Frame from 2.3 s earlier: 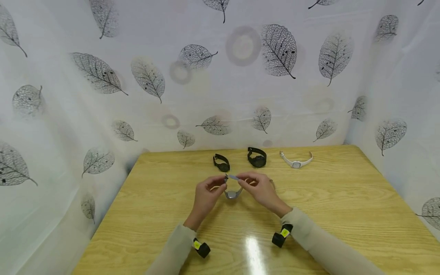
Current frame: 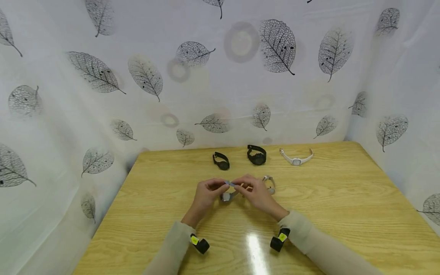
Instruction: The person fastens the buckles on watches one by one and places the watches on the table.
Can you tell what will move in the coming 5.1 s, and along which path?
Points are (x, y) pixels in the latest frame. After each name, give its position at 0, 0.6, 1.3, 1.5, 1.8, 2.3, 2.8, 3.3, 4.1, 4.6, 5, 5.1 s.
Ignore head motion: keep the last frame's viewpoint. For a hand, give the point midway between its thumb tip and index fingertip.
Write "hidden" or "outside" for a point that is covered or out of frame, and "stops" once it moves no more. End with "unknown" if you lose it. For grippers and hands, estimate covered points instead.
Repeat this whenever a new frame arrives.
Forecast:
right hand: (233, 185) (231, 186) (232, 184) (232, 183) (232, 184) (230, 186) (228, 186) (230, 187) (230, 185) (223, 175) stops

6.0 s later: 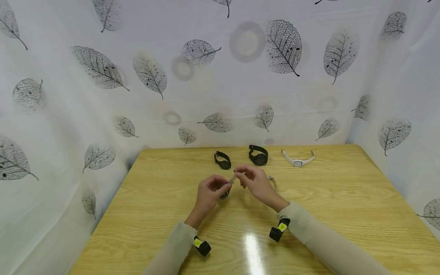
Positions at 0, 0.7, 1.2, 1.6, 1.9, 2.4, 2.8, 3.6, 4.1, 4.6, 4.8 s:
right hand: (235, 173) (235, 174) (233, 176) (235, 174) (235, 176) (234, 182) stops

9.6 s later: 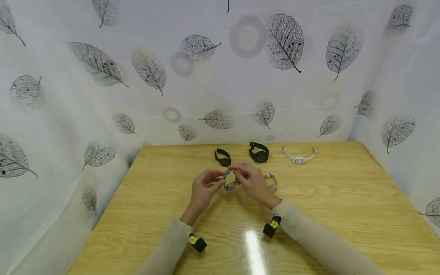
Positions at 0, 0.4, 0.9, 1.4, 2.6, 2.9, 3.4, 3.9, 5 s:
right hand: (230, 170) (230, 169) (230, 167) (232, 178) (232, 179) stops

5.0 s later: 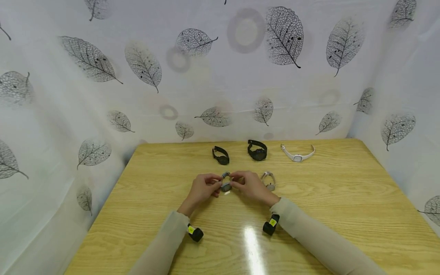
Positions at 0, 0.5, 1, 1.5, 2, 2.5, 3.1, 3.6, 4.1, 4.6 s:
left hand: (222, 182) (222, 182) (222, 181) (224, 167) (237, 159) (256, 155) (268, 154) (282, 148) (290, 141) (290, 144)
right hand: (229, 180) (229, 181) (230, 178) (245, 167) (279, 160) (301, 157) (304, 151) (310, 147) stops

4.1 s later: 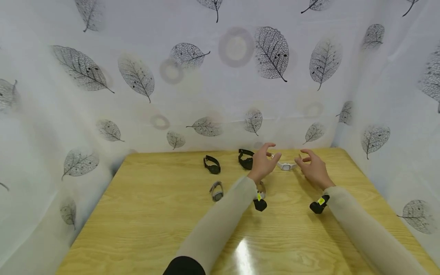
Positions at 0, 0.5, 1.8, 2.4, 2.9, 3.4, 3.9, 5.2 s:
left hand: (278, 149) (279, 152) (280, 160) (280, 158) (279, 159) (279, 159) (283, 155) (286, 153)

